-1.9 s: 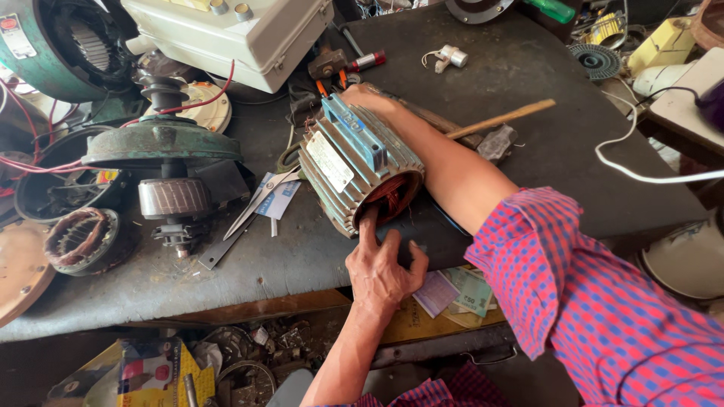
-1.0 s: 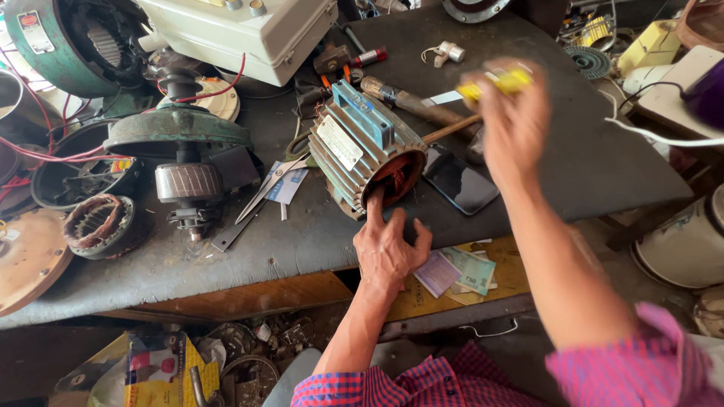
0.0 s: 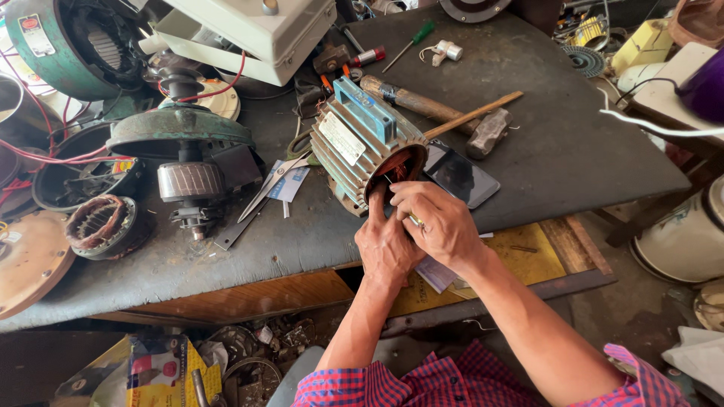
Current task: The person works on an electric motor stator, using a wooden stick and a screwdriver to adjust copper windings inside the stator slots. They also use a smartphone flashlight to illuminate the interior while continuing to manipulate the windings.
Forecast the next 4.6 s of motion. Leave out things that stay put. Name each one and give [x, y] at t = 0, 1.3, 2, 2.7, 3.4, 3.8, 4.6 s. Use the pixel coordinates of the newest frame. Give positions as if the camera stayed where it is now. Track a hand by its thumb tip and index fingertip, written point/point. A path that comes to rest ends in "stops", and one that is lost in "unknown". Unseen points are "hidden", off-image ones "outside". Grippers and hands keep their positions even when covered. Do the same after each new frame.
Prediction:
yellow-handled screwdriver: [412, 217] [399, 195] [412, 215] [403, 188] hidden hidden hidden
left hand: [421, 221]/[405, 198] [420, 223]/[405, 206] [412, 223]/[407, 202] [378, 191]/[334, 125] [367, 193]/[333, 128] stops
right hand: [402, 216]/[405, 211] [403, 217]/[403, 209] [403, 214]/[406, 206] [414, 201]/[410, 209] [408, 205]/[408, 207] [405, 210]/[404, 209] [408, 209]/[399, 192]

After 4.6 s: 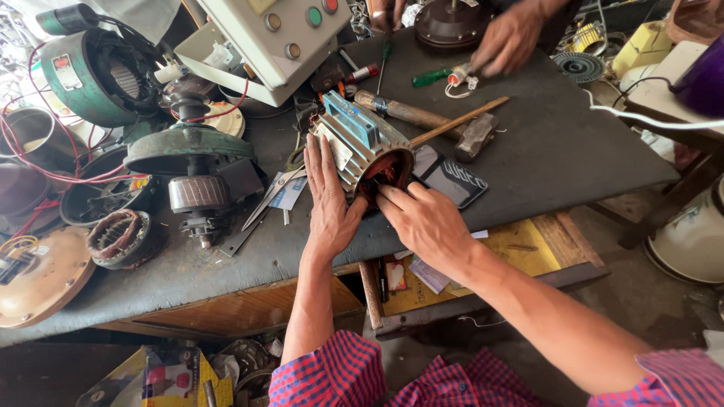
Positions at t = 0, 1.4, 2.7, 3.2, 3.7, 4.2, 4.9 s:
yellow-handled screwdriver: hidden hidden [400, 217] [392, 182] hidden hidden hidden
left hand: [359, 196]/[322, 138] [355, 198]/[320, 138] [359, 223]/[320, 184] [409, 229]/[395, 205] [420, 229]/[395, 197] [418, 224]/[395, 196] [412, 232]/[398, 198]
right hand: [396, 211]/[388, 195] [391, 209]/[375, 188] [406, 225]/[396, 209] [407, 206]/[391, 188] [390, 209]/[379, 187] [387, 205]/[380, 185] [392, 201]/[389, 198]

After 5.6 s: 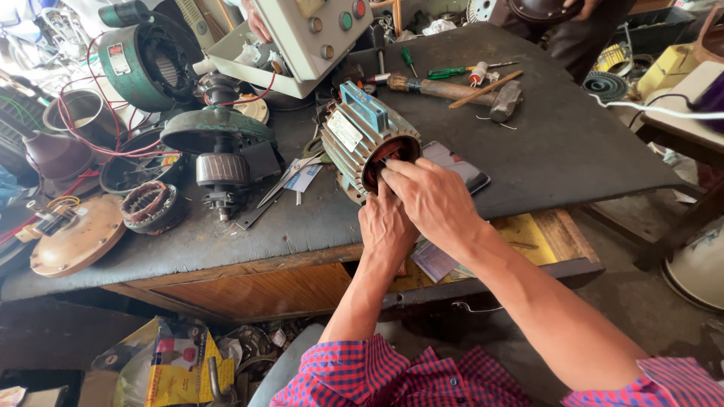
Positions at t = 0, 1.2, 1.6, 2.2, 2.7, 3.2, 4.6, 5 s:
left hand: [414, 203]/[399, 180] [407, 223]/[396, 186] [400, 208]/[395, 178] [405, 216]/[396, 183] [402, 213]/[393, 181] [405, 216]/[394, 186] [407, 207]/[398, 189] [410, 207]/[397, 181]
right hand: [402, 189]/[390, 170] [392, 192]/[388, 180] [403, 197]/[392, 178] [395, 195]/[385, 172] [394, 177]/[386, 167] [399, 173]/[390, 165] [395, 180]/[387, 167] [392, 177]/[386, 168]

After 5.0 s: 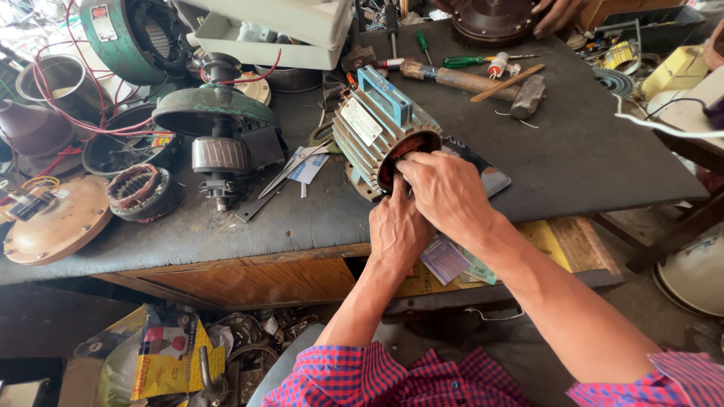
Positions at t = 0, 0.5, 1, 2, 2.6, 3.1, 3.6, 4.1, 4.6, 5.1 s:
right hand: [411, 176]/[404, 165] [415, 173]/[408, 166] [419, 180]/[410, 165] [414, 179]/[407, 167] [432, 190]/[419, 175] [425, 193]/[412, 175] [426, 190]/[414, 176] [424, 193]/[410, 172] [424, 193]/[412, 171] [435, 191]/[415, 171]

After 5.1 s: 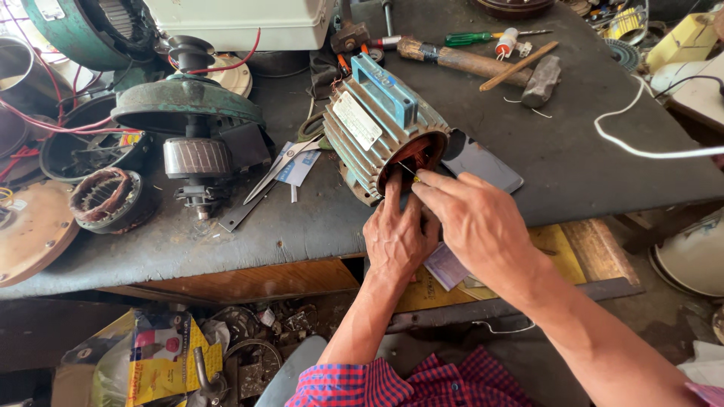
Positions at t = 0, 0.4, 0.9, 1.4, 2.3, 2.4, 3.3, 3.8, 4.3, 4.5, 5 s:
yellow-handled screwdriver: [415, 177] [416, 181] [412, 177] [409, 170] hidden hidden [430, 192] [428, 194] [426, 198] hidden hidden
left hand: [426, 214]/[415, 186] [426, 211]/[414, 183] [424, 216]/[415, 185] [421, 217]/[416, 189] [436, 221]/[416, 187] [437, 221]/[417, 190] [425, 221]/[417, 202] [422, 220]/[416, 196] [414, 218]/[411, 208] [399, 235]/[399, 229] [383, 177]/[345, 108]
right hand: [444, 204]/[421, 181] [433, 209]/[420, 184] [424, 206]/[423, 179] [421, 203]/[419, 178] [417, 202]/[418, 174] [417, 199]/[419, 174] [432, 202]/[416, 180] stops

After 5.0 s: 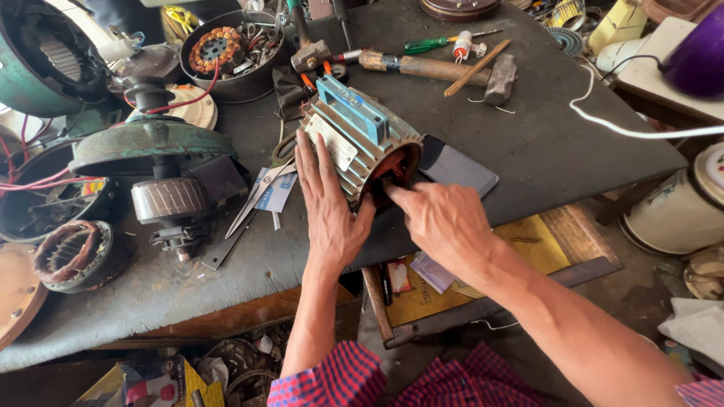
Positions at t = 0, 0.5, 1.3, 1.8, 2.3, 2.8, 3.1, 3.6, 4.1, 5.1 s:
yellow-handled screwdriver: hidden hidden hidden hidden hidden hidden hidden [435, 221] [402, 199] [410, 188]
left hand: [364, 193]/[317, 132] [361, 201]/[319, 136] [363, 200]/[317, 136] [367, 198]/[316, 138] [387, 249]/[390, 225] [397, 248]/[396, 233] [400, 246]/[397, 230] [421, 231]/[411, 216] [435, 217]/[403, 182] [420, 219]/[404, 187]
right hand: [411, 210]/[396, 189] [404, 201]/[390, 185] [411, 202]/[390, 184] [409, 212]/[383, 181] [409, 205]/[392, 180] [410, 204]/[390, 176] [443, 227]/[416, 199] [433, 230]/[429, 204] [400, 202]/[399, 180] [405, 196]/[404, 174]

